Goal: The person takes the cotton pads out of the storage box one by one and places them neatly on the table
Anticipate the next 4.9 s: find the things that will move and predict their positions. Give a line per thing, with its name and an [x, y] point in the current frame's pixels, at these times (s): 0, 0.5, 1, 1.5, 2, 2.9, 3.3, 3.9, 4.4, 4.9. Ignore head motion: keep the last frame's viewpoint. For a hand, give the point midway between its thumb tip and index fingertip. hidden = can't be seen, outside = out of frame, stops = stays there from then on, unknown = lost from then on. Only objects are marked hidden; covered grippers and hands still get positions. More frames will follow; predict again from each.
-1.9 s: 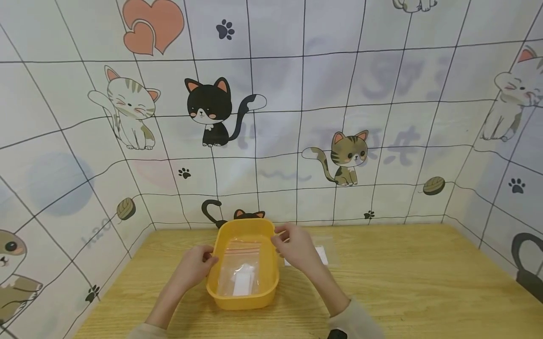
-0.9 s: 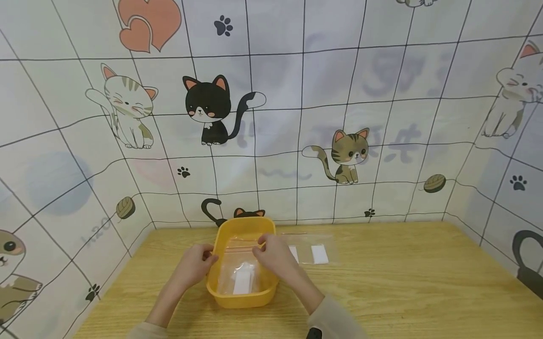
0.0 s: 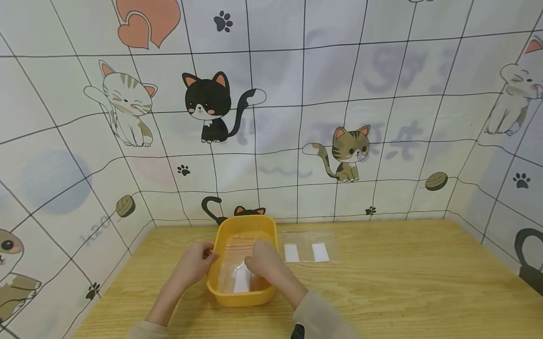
clear zip bag with white cotton pad: [240, 268] [239, 269] [243, 265] [244, 264] [245, 262] [249, 257] [254, 253] [271, 247] [285, 243] [296, 240]
right hand: [255, 263] [256, 258] [258, 253] [250, 256] [249, 251] [257, 237] [262, 233] [278, 225] [291, 221] [303, 219]

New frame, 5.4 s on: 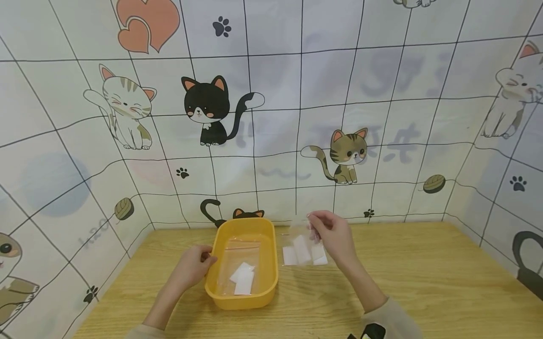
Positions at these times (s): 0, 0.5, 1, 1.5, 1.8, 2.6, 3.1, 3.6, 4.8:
clear zip bag with white cotton pad: [305, 240] [317, 237] [330, 236] [341, 239] [347, 241] [352, 246] [355, 250] stops
right hand: [312, 218] [327, 213] [340, 212] [352, 214] [357, 216] [362, 225] [370, 231] [376, 236] [376, 241]

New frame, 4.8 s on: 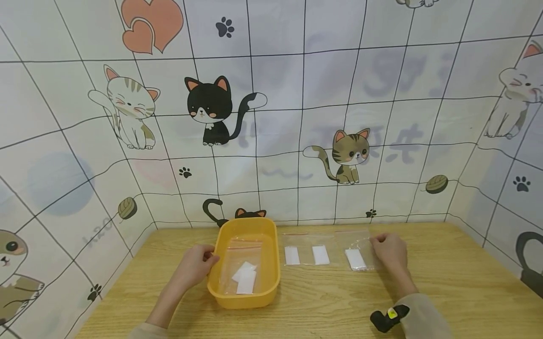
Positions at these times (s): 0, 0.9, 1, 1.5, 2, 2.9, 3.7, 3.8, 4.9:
right hand: [378, 242] [378, 245] [378, 245] [376, 240] [364, 231] [343, 223] [324, 220] [318, 221] [277, 236]

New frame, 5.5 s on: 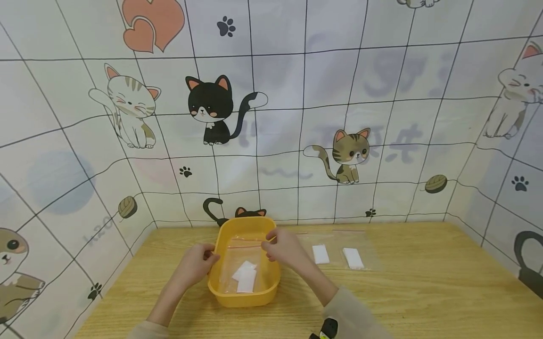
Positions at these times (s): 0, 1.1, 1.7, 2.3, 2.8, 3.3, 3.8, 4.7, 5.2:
clear zip bag with white cotton pad: [243, 269] [243, 269] [241, 269] [240, 267] [237, 268] [238, 268] [240, 263] [247, 258] [252, 255]
right hand: [267, 243] [255, 261] [256, 257] [258, 258] [254, 256] [252, 264] [251, 250] [254, 241] [257, 237]

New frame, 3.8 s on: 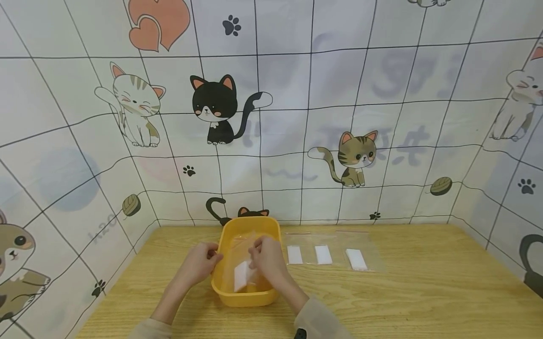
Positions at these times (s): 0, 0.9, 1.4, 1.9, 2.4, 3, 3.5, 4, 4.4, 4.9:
clear zip bag with white cotton pad: [243, 263] [249, 258] [254, 256] [263, 254] [273, 251] [281, 249] [290, 245] [301, 239] [311, 234] [323, 231]
right hand: [254, 250] [256, 241] [260, 237] [268, 234] [276, 231] [288, 233] [298, 227] [310, 221] [321, 214] [335, 210]

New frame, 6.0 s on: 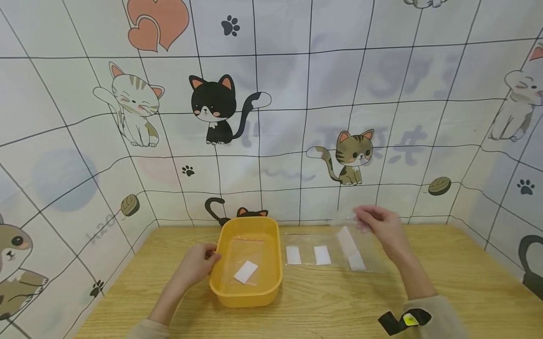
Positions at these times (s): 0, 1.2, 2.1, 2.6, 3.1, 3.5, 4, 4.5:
clear zip bag with white cotton pad: [348, 234] [378, 241] [398, 251] [404, 255] [400, 254] [397, 254] [395, 255] [393, 256]
right hand: [360, 212] [391, 219] [409, 231] [415, 237] [421, 240] [419, 242] [419, 245] [421, 251]

